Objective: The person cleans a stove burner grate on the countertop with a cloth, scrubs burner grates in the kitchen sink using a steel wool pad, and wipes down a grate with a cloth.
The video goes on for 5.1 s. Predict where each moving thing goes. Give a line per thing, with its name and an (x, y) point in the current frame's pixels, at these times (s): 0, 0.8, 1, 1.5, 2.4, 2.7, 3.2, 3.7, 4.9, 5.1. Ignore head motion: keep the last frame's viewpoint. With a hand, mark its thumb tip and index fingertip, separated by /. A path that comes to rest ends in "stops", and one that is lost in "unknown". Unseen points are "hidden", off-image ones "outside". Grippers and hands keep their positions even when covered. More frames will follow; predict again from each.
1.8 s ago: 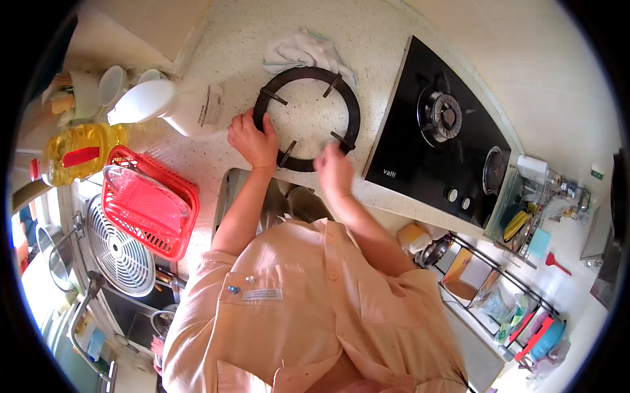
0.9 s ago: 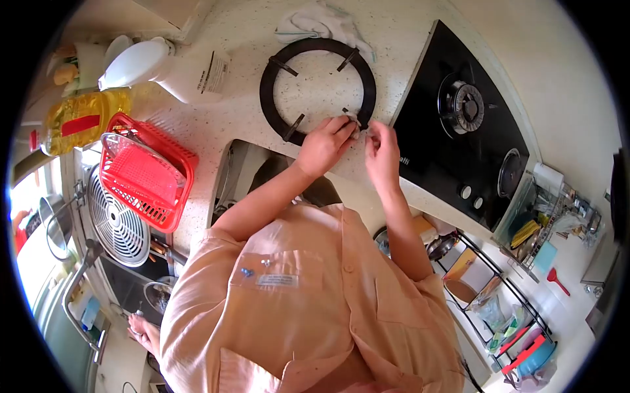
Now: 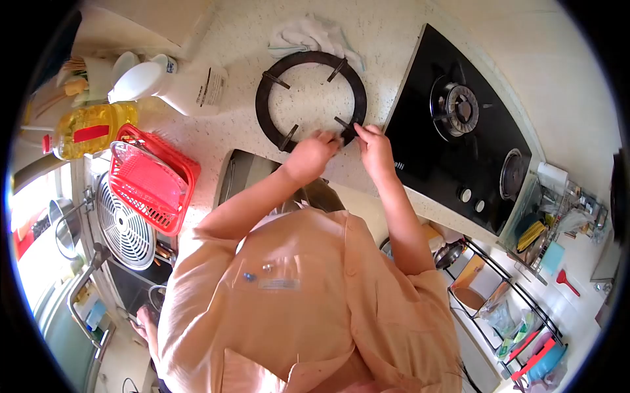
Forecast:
small grey scrubbing wad: (333, 140) (318, 148) (330, 134) (334, 133) (347, 92) (348, 110) (348, 74) (346, 126) (258, 109) (257, 111)
left hand: (325, 153)/(336, 146) (314, 159)/(320, 152) (331, 149)/(336, 143) (335, 148)/(338, 146) (348, 109)/(352, 106) (349, 127)/(355, 122) (345, 95)/(350, 88) (335, 134)/(346, 128) (259, 116)/(261, 109) (256, 117)/(259, 109)
right hand: (360, 136)/(355, 125) (360, 137)/(355, 126) (359, 138)/(355, 127) (358, 137)/(354, 127) (341, 151)/(344, 145) (342, 148)/(343, 144) (342, 149)/(345, 143) (341, 148)/(345, 141) (336, 144)/(344, 142) (336, 144)/(344, 141)

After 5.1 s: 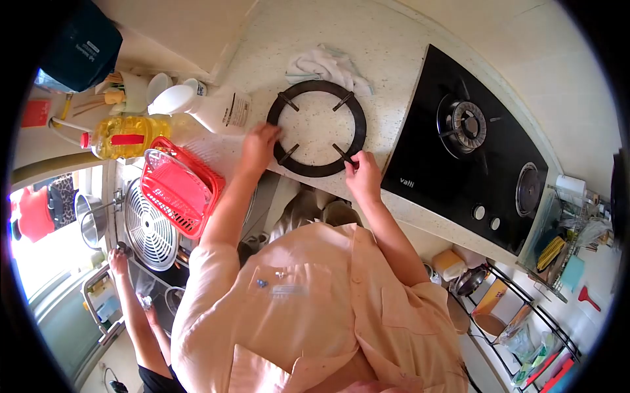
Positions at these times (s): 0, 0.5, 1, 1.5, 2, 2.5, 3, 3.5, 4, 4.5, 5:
small grey scrubbing wad: (276, 132) (282, 154) (288, 158) (287, 161) (252, 158) (337, 163) (345, 155) (338, 153) (356, 135) (354, 108) (357, 130)
left hand: (275, 137)/(278, 130) (279, 155)/(282, 149) (289, 161)/(290, 155) (290, 160)/(291, 155) (253, 152)/(247, 147) (333, 167)/(334, 154) (330, 171)/(326, 163) (328, 168)/(322, 167) (332, 174)/(331, 159) stops
right hand: (347, 163)/(355, 160) (347, 163)/(354, 160) (348, 162)/(355, 159) (347, 162)/(354, 159) (341, 169)/(346, 157) (353, 160)/(339, 152) (347, 164)/(351, 161) (333, 151)/(335, 149) (356, 136)/(354, 129) (357, 109)/(356, 105) (358, 134)/(358, 129)

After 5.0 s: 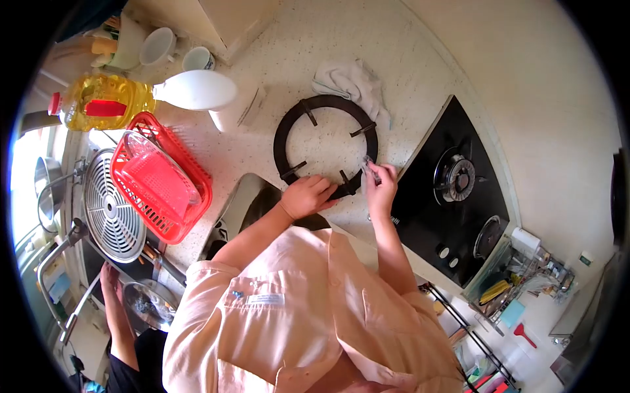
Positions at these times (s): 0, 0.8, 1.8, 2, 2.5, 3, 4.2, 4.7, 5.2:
small grey scrubbing wad: (368, 165) (366, 124) (350, 101) (357, 94) (443, 46) (345, 103) (331, 122) (358, 124) (355, 129)
white cleaning cloth: (352, 86) (352, 86) (345, 80) (344, 78) (394, 62) (404, 55) stops
left hand: (333, 199)/(335, 185) (331, 203)/(334, 188) (307, 159)/(296, 137) (292, 131)/(284, 114) (296, 135)/(288, 123) (299, 129)/(293, 115) (300, 127)/(296, 115) (301, 128)/(295, 115) (337, 135)/(337, 119)
right hand: (367, 169)/(370, 164) (367, 130)/(369, 122) (350, 102)/(359, 90) (364, 88)/(368, 76) (450, 42)/(447, 36) (340, 104)/(339, 96) (336, 126)/(329, 117) (366, 120)/(368, 126) (358, 143)/(365, 126)

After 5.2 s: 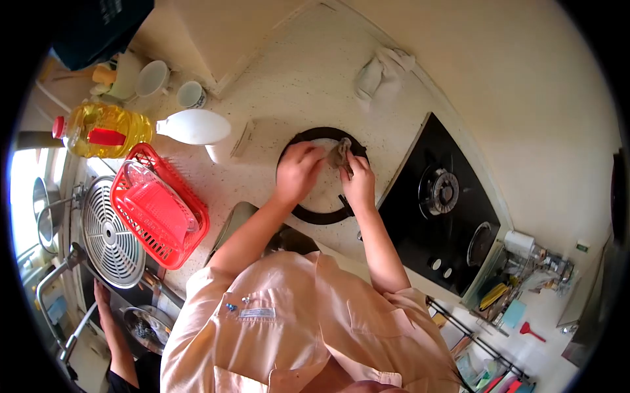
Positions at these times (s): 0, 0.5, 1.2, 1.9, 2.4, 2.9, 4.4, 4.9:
small grey scrubbing wad: (340, 154) (364, 140) (341, 140) (334, 140) (314, 131) (303, 144) (291, 182) (298, 156)
left hand: (323, 162)/(321, 146) (364, 141)/(366, 138) (340, 144)/(341, 142) (329, 140)/(333, 138) (306, 130)/(307, 126) (302, 150)/(300, 148) (290, 184)/(290, 178) (297, 158)/(294, 155)
right hand: (343, 167)/(348, 151) (358, 177)/(372, 164) stops

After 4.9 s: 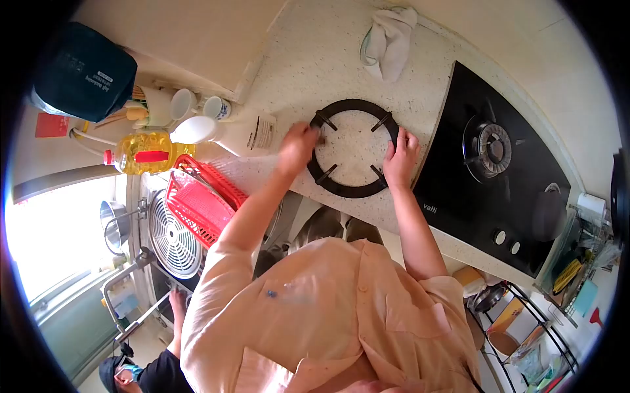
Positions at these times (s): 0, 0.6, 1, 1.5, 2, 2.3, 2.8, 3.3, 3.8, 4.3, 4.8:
small grey scrubbing wad: (318, 136) (332, 149) (346, 113) (323, 108) (320, 115) (322, 113) (366, 111) (382, 122) (385, 130) (392, 155) (383, 133)
left hand: (317, 137)/(314, 136) (328, 146)/(323, 139) (318, 134)/(311, 116) stops
right hand: (391, 143)/(400, 128) (368, 145)/(377, 125) (346, 114)/(350, 107) (330, 109)/(330, 107) (326, 119)/(328, 115) (323, 112)/(326, 113) (373, 116)/(375, 109) (390, 132)/(394, 115) (376, 146)/(381, 138) (391, 162)/(393, 153) (387, 135)/(392, 134)

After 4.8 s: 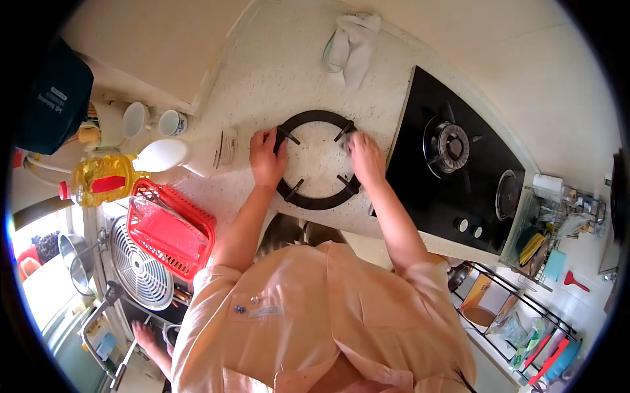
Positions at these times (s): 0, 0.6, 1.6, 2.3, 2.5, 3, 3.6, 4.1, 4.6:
black round burner grate: (318, 160) (318, 157) (317, 147) (317, 146) stops
small grey scrubbing wad: (348, 141) (350, 155) (360, 143) (357, 137) (360, 152) (353, 127) (360, 153) (353, 134) (339, 178)
right hand: (352, 143)/(357, 142) (355, 151)/(356, 149) (363, 146)/(364, 142) (360, 133)/(359, 130) (362, 152)/(361, 149) (357, 128)/(356, 123) (361, 155)/(359, 150) (356, 134)/(356, 130) (338, 176)/(341, 175)

